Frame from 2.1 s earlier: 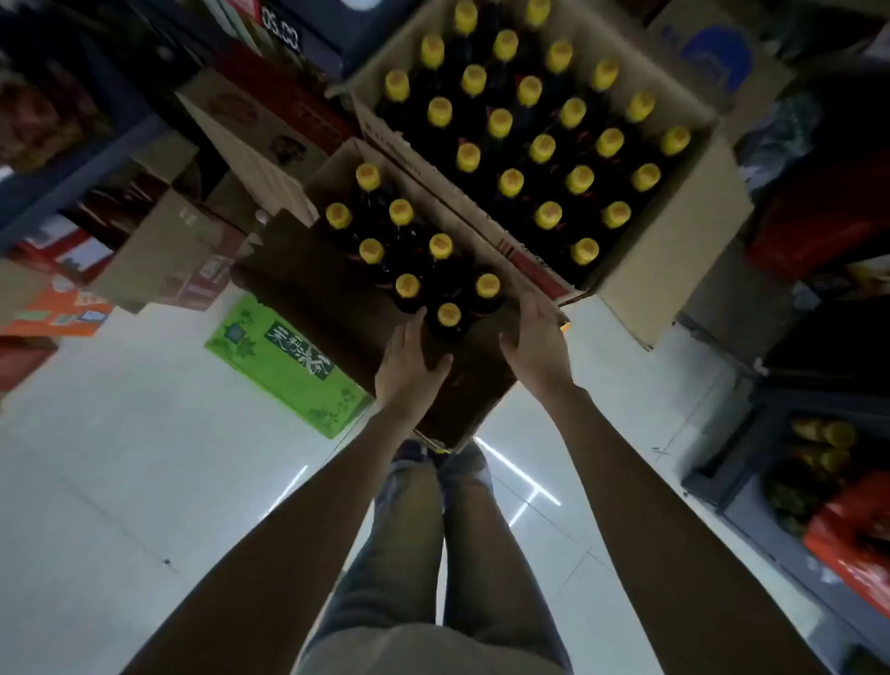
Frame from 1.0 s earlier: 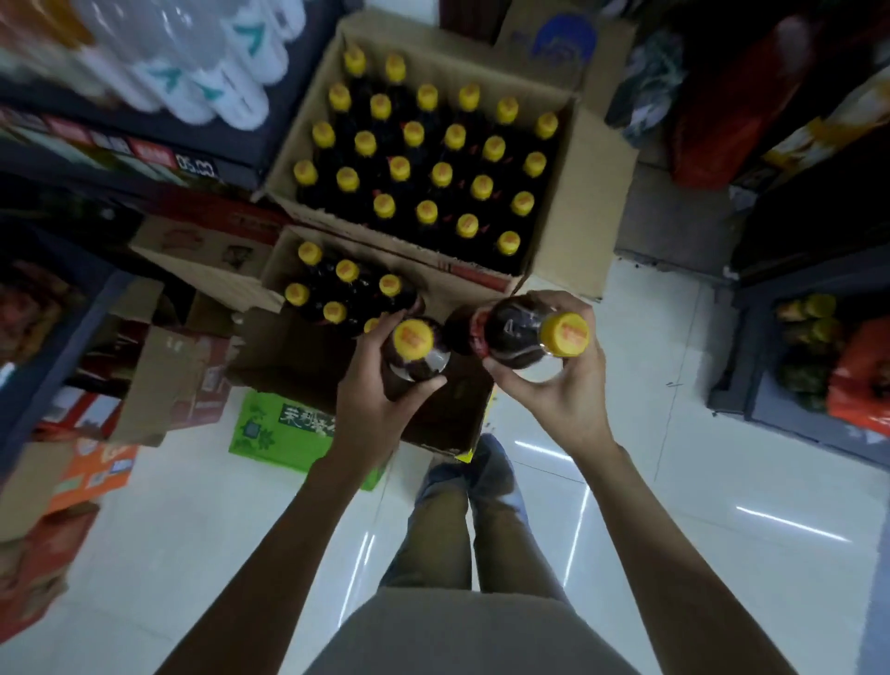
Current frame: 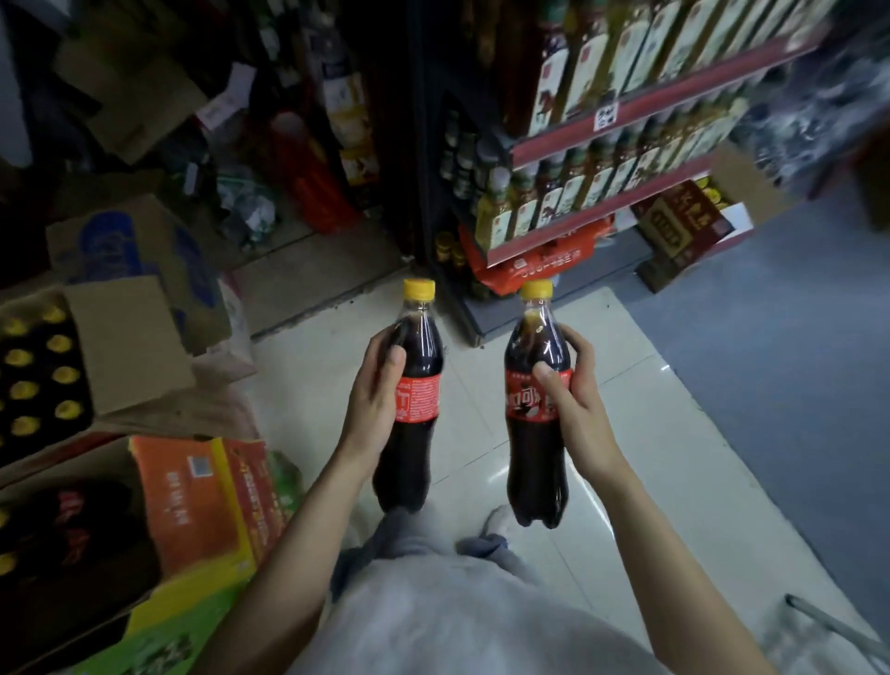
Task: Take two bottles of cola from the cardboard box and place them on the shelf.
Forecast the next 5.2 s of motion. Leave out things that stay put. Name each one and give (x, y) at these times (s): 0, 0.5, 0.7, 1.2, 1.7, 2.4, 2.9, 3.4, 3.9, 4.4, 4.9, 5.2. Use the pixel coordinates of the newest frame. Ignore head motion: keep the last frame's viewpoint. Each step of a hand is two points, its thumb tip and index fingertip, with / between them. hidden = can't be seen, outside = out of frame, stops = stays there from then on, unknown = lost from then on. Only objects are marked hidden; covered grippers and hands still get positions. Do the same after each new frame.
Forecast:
yellow-capped cola bottle: (410, 397) (672, 147) (788, 1) outside outside outside stops
yellow-capped cola bottle: (537, 404) (789, 150) (887, 3) outside outside outside stops
left hand: (399, 347)/(412, 332) (711, 77)/(676, 70) outside outside outside outside outside (811, 33)/(782, 32) (557, 423)/(544, 418) (199, 611)/(189, 612) (15, 594)/outside (64, 533)/(14, 560)
right hand: (537, 368)/(548, 327) (798, 112)/(811, 78) outside outside outside outside outside outside (550, 329)/(525, 333) (228, 477)/(208, 476) (55, 519)/(21, 496) (57, 529)/(20, 496)

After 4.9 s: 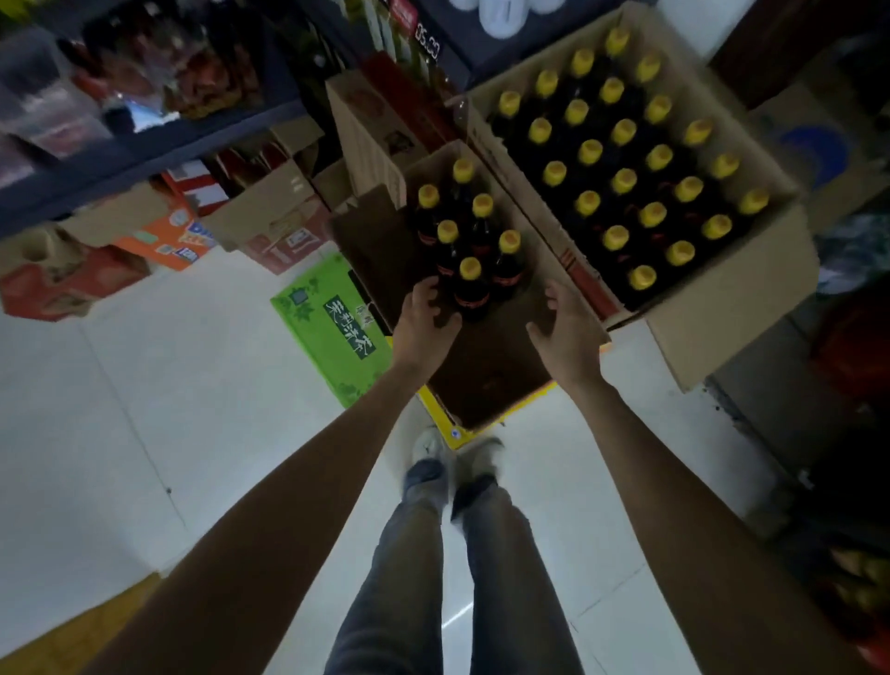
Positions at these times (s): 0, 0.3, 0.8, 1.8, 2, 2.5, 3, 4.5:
yellow-capped cola bottle: (471, 288) (473, 283) (467, 287) outside outside hidden hidden hidden
yellow-capped cola bottle: (508, 266) (507, 262) (525, 272) outside outside hidden hidden hidden
left hand: (458, 315)/(435, 280) (491, 293)/(462, 258) (489, 296)/(460, 263) outside outside unknown
right hand: (530, 322)/(550, 278) (492, 281)/(520, 236) (500, 283)/(536, 246) outside outside unknown

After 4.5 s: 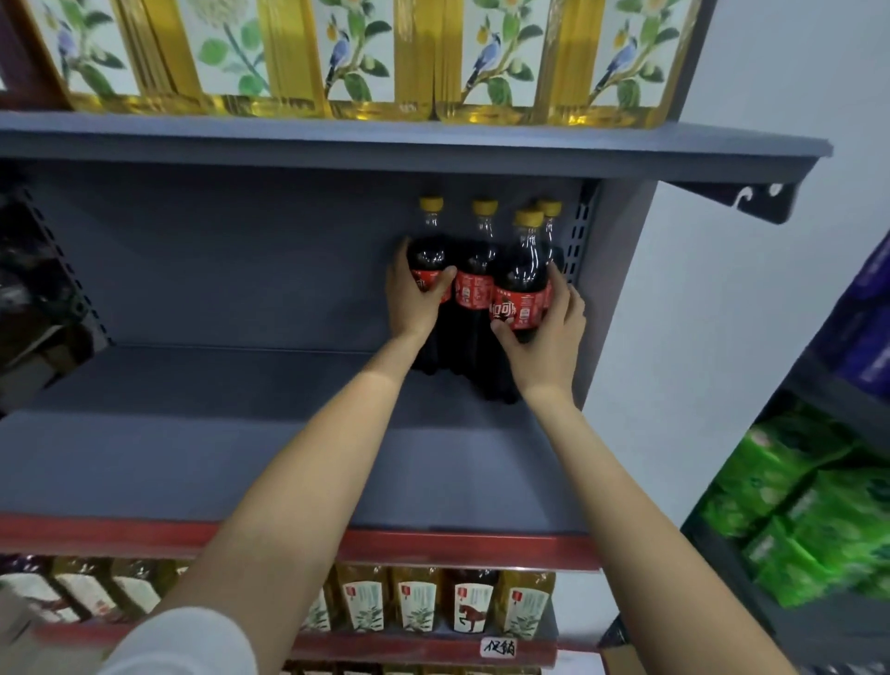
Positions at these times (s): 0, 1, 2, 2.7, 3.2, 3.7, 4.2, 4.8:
yellow-capped cola bottle: (430, 283) hidden hidden hidden hidden hidden hidden (459, 295)
left hand: (453, 268)/(407, 241) outside outside outside outside outside outside outside
right hand: (496, 321)/(552, 267) outside outside outside outside outside outside outside

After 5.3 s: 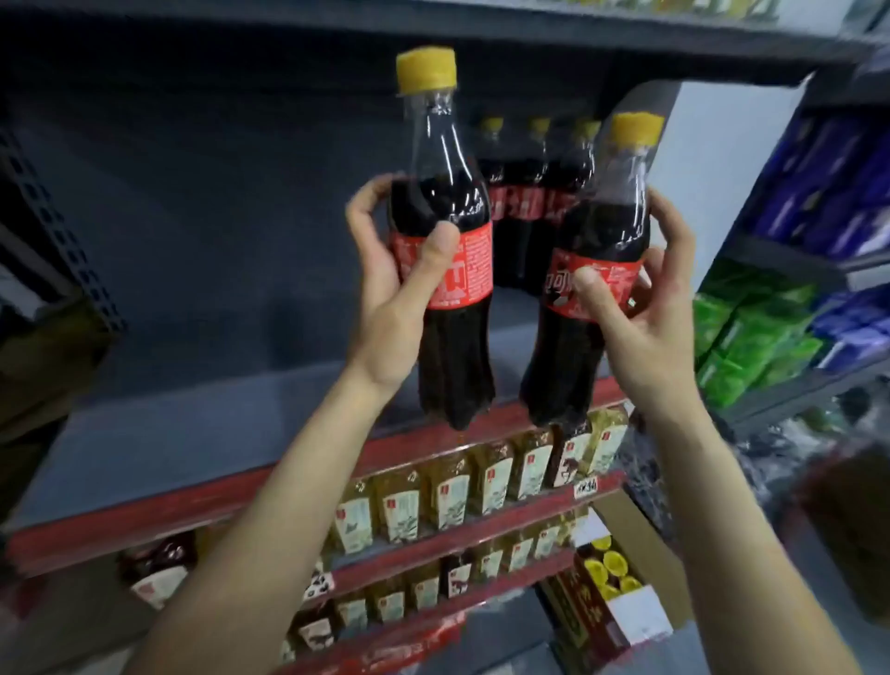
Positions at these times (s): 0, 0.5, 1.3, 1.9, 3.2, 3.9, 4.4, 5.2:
yellow-capped cola bottle: (444, 250) (525, 220) (532, 210) hidden hidden hidden hidden hidden
yellow-capped cola bottle: (591, 278) (640, 213) (650, 206) hidden hidden hidden hidden hidden
left hand: (450, 245)/(410, 204) (560, 202)/(510, 182) (555, 208)/(515, 175) (331, 601)/(330, 562) unknown
right hand: (574, 270)/(635, 202) (610, 214)/(646, 167) (618, 230)/(655, 181) (434, 515)/(432, 482) unknown

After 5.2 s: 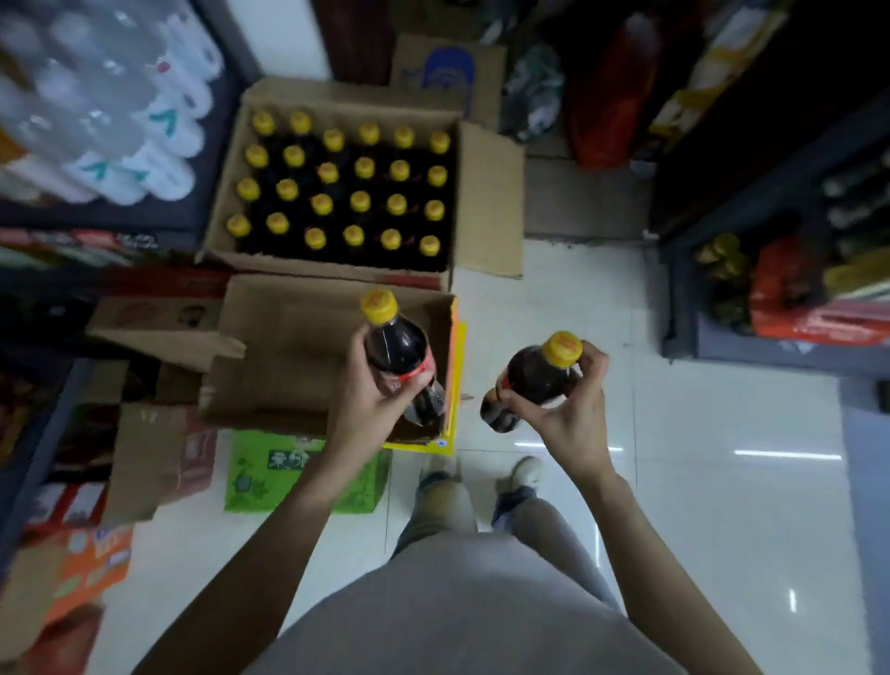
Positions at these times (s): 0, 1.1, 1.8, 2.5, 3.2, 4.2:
yellow-capped cola bottle: (403, 362) outside hidden outside outside hidden
yellow-capped cola bottle: (531, 381) outside hidden hidden hidden hidden
left hand: (432, 375)/(391, 324) outside unknown
right hand: (500, 400)/(560, 349) outside unknown

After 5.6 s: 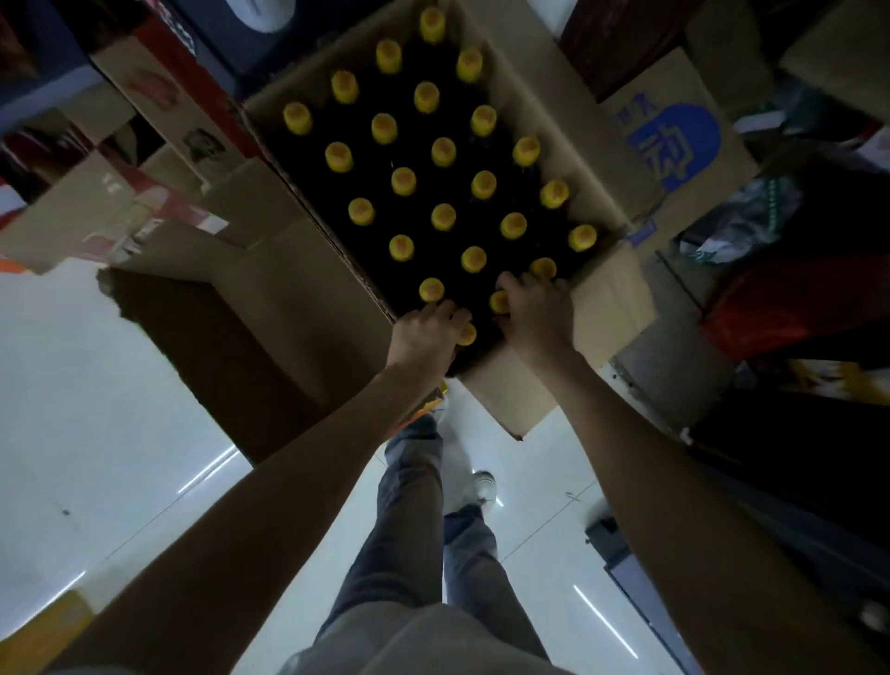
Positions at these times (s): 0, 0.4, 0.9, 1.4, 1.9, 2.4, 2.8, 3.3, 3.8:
yellow-capped cola bottle: (463, 338) (454, 349) (666, 525) outside outside hidden hidden hidden hidden
yellow-capped cola bottle: (501, 305) (531, 296) (838, 629) outside outside hidden hidden hidden hidden
left hand: (447, 378)/(458, 341) (466, 359)/(458, 321) (700, 527)/(733, 475) outside outside unknown
right hand: (501, 311)/(504, 285) (530, 309)/(562, 285) (878, 644)/outside outside outside unknown

